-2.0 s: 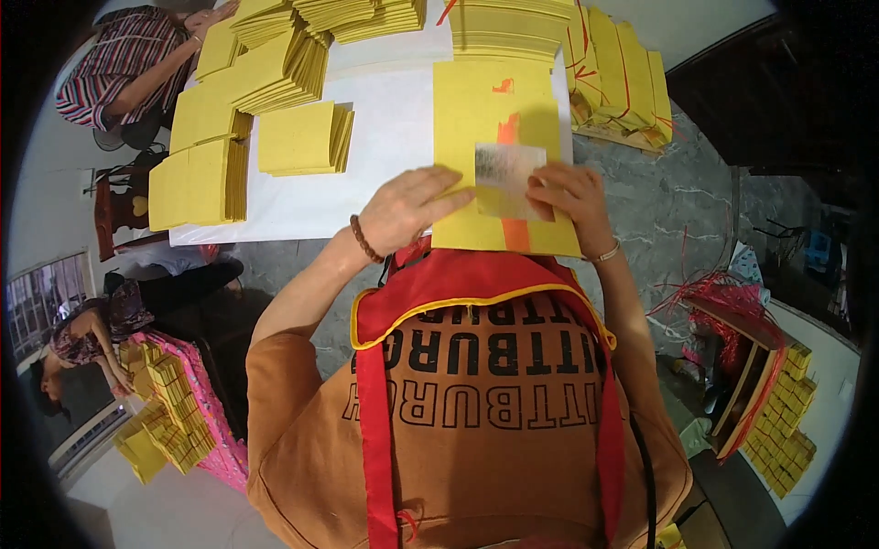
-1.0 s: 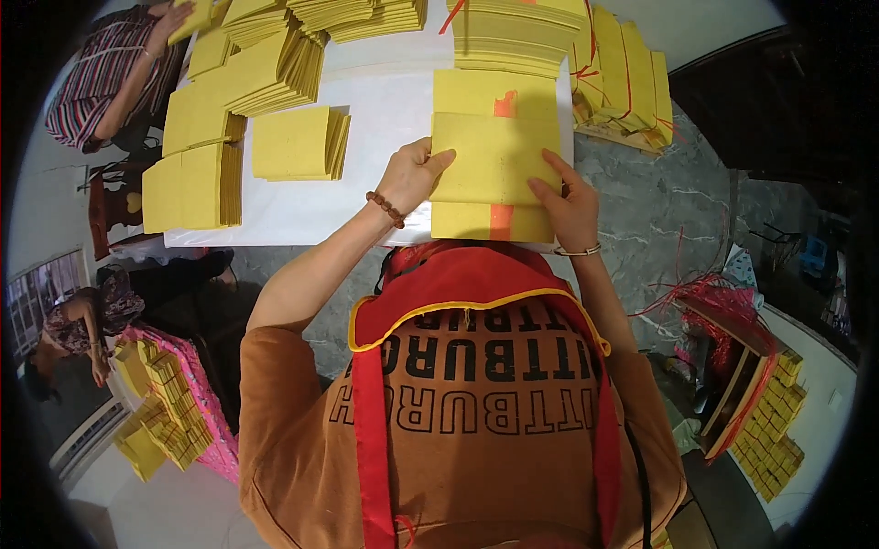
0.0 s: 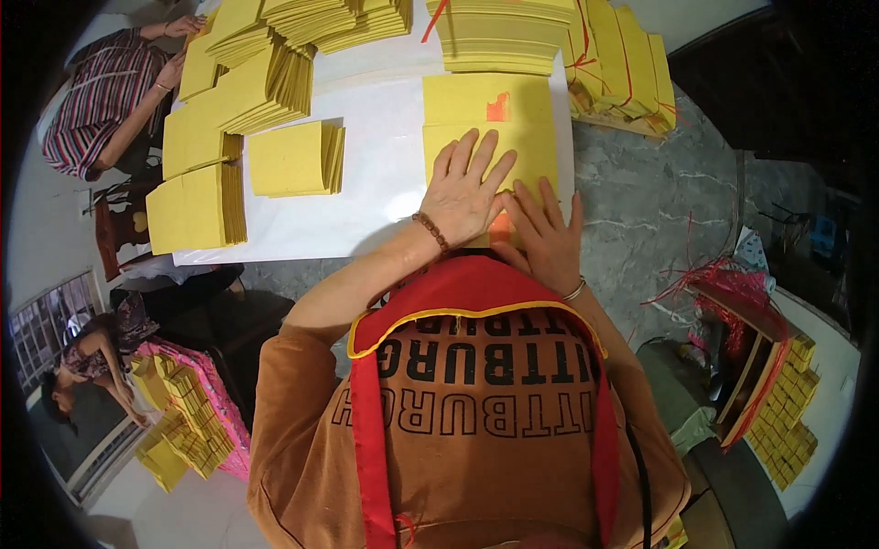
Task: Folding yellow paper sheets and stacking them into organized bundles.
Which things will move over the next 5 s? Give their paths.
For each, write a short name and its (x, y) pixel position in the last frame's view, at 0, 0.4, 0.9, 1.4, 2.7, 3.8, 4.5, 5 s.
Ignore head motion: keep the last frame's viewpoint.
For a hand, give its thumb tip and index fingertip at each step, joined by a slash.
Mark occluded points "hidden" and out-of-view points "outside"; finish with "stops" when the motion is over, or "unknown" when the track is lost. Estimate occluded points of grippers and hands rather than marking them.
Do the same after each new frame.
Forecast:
yellow paper sheet with silver foil: (490, 166) (489, 166) (420, 150) (293, 161) stops
yellow paper sheet with silver foil: hidden hidden (466, 187) (466, 187) (491, 181) (491, 169) (486, 207) (488, 157)
left hand: (505, 197)/(511, 156) (495, 211)/(511, 171) (400, 165)/(420, 138) (289, 178)/(301, 150) (486, 239)/(491, 222) (473, 223)/(478, 211) (435, 227)/(452, 207) (446, 154)/(438, 169)
right hand: (499, 240)/(507, 198) (502, 233)/(512, 192) (584, 191)/(582, 167) (565, 195)/(560, 182) (540, 190)/(538, 180) (541, 204)/(531, 189) (536, 233)/(531, 218) (537, 171)/(550, 144)

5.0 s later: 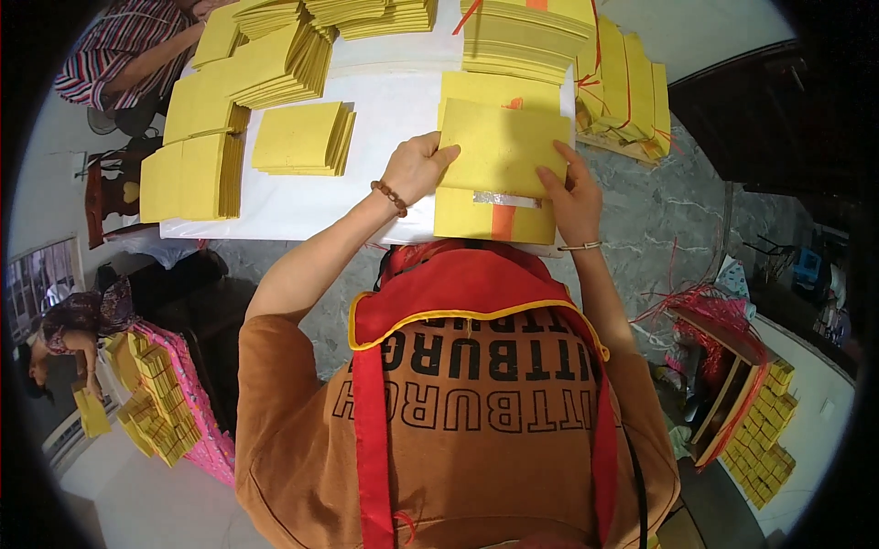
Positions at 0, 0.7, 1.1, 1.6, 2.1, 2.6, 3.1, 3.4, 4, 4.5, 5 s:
yellow paper sheet with silver foil: (504, 148) (500, 149) (501, 149) (501, 151) (502, 155) (309, 124) (308, 135) (306, 133) (292, 131) stops
left hand: (456, 147)/(445, 162) (453, 152)/(437, 137) (481, 144)/(485, 111) (510, 180)/(521, 144) (513, 189)/(534, 157) (290, 152)/(309, 118) (305, 165)/(312, 129) (295, 157)/(308, 124) (478, 233)/(493, 207) (480, 217)/(477, 214) (478, 212)/(480, 209)
right hand: (541, 173)/(555, 150) (538, 167)/(550, 147) (538, 165)/(549, 147) (509, 228)/(514, 193) (571, 194)/(568, 170) (591, 184)/(587, 166) (573, 186)/(571, 173) (554, 191)/(553, 178) (537, 198)/(537, 186) (541, 189)/(535, 183) (576, 177)/(541, 182)

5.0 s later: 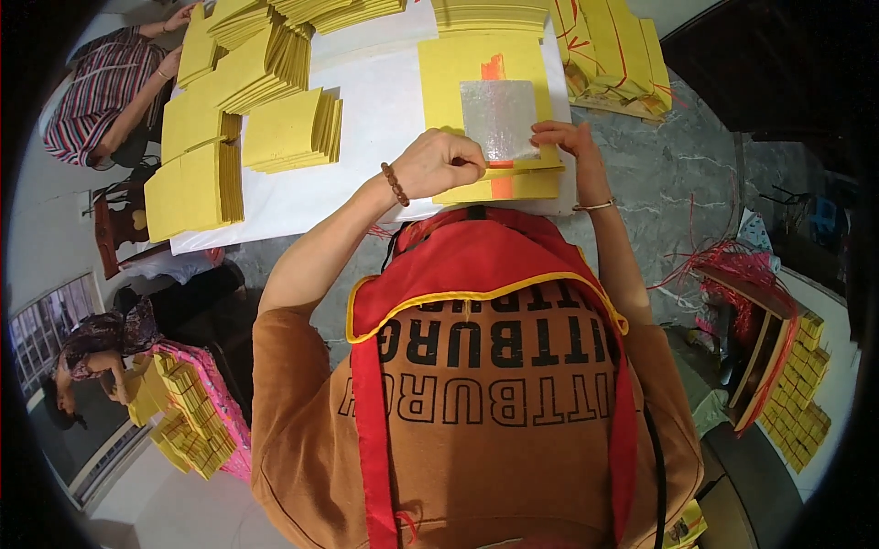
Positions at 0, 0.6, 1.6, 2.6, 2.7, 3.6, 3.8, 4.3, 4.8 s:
yellow paper sheet with silver foil: (490, 110) (489, 110) (493, 126) (490, 127) (490, 126) (475, 115) (330, 93) (299, 128) (294, 128)
left hand: (476, 174)/(478, 172) (429, 152)/(455, 125) (444, 136)/(446, 143) (505, 157)/(510, 122) (505, 158)/(510, 122) (465, 134)/(482, 100) (322, 128)/(334, 90) (296, 160)/(307, 128) (295, 158)/(298, 120)
right hand: (572, 127)/(538, 138) (544, 160)/(540, 146) (533, 138)/(544, 110) (529, 154)/(542, 125) (529, 161)/(544, 129) (576, 143)/(570, 122) (582, 143)/(575, 127) (569, 142)/(563, 130) (555, 148)/(554, 135)

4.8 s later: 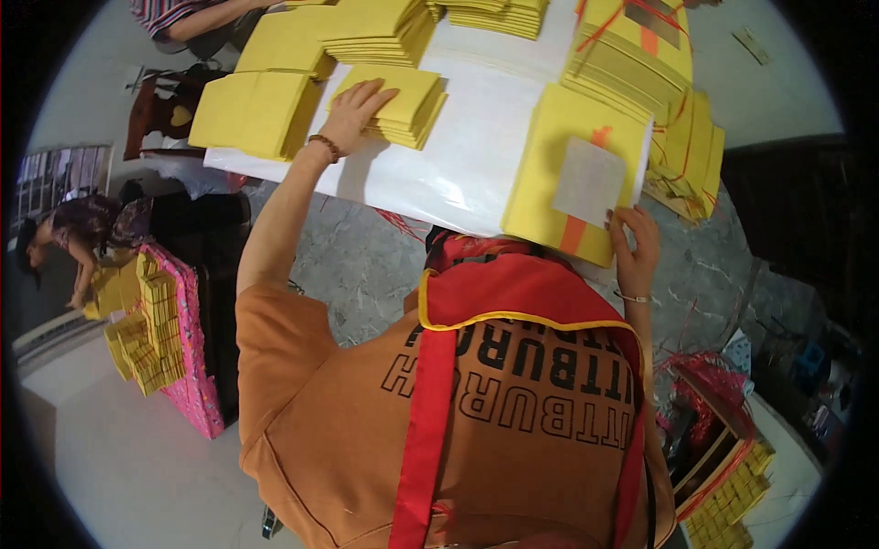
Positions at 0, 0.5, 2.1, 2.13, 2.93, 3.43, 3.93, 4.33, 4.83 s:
left hand: (373, 126)/(395, 92) (535, 241)/(559, 217) (522, 201)/(549, 185) (515, 192)/(548, 176) (530, 171)/(522, 170) (530, 164)/(521, 175) (562, 177)/(568, 150) (571, 213)/(588, 181) (560, 214)/(587, 184)
right hand: (617, 222)/(621, 211) (606, 221)/(608, 210) (603, 227)/(605, 215) (603, 227)/(606, 215) (606, 210)/(613, 187) (599, 198)/(612, 179) (595, 197)/(609, 179) (593, 218)/(618, 192) (572, 242)/(587, 205)

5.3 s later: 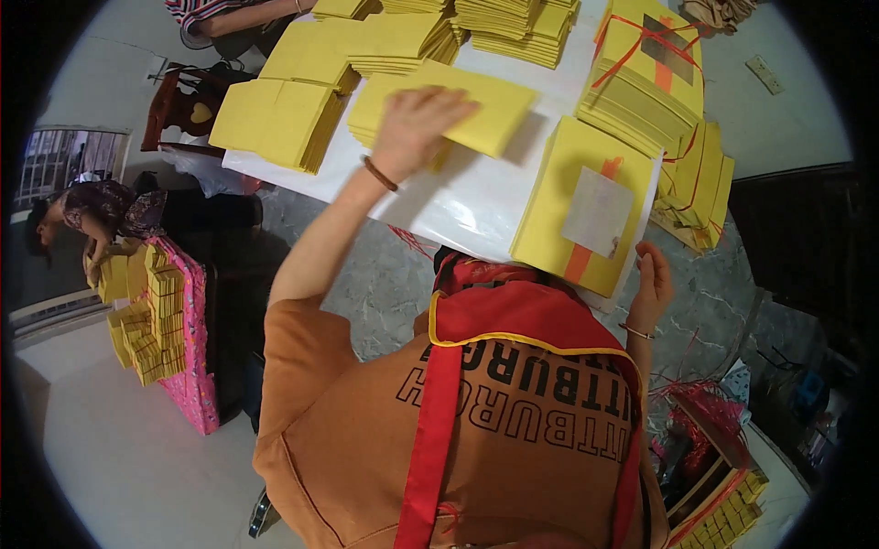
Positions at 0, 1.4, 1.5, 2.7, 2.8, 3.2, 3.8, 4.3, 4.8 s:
yellow paper sheet with silver foil: (470, 107) (398, 105) stops
left hand: (441, 132)/(476, 104) (545, 270)/(565, 250) (550, 268)/(563, 251) (555, 247)/(553, 246) (554, 247)/(553, 246) (554, 244)/(552, 246) (554, 243)/(553, 246) (558, 239)/(555, 245) (526, 212)/(559, 205)
right hand: (647, 257)/(645, 242) (608, 252)/(614, 241) (610, 253)/(613, 242) (617, 246)/(611, 238) (618, 246)/(611, 238) (618, 246)/(611, 239) (619, 246)/(610, 240) (596, 271)/(605, 252) (608, 260)/(614, 252)

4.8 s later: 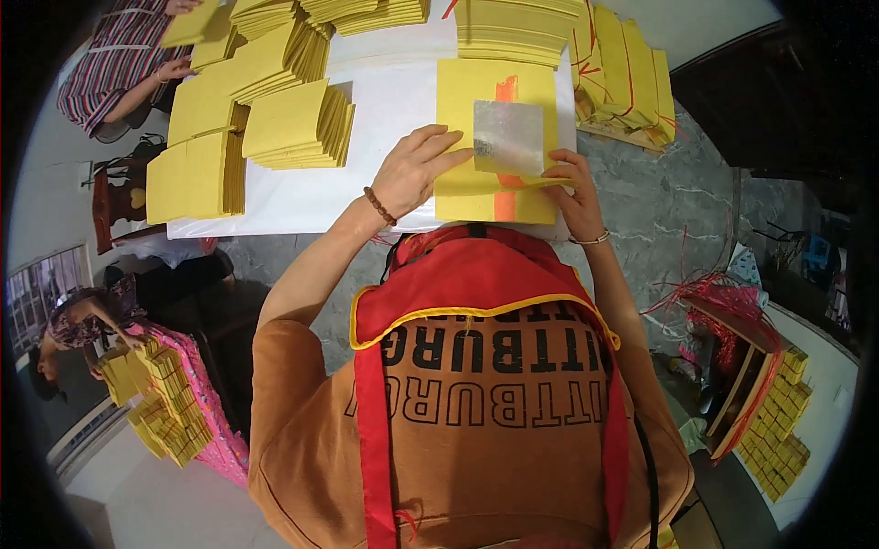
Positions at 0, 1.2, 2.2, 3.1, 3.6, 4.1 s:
yellow paper sheet with silver foil: (500, 129) (496, 138) (494, 138) (497, 137) (482, 121) (292, 119)
left hand: (438, 170)/(468, 150) (453, 146)/(458, 146) (507, 176)/(512, 132) (496, 189)/(509, 148) (502, 158)/(518, 130) (283, 138)/(299, 111)
right hand: (546, 187)/(548, 176) (531, 162)/(542, 137) (526, 158)/(536, 133) (527, 156)/(541, 113) (587, 114)/(584, 88) (595, 133)/(577, 117)

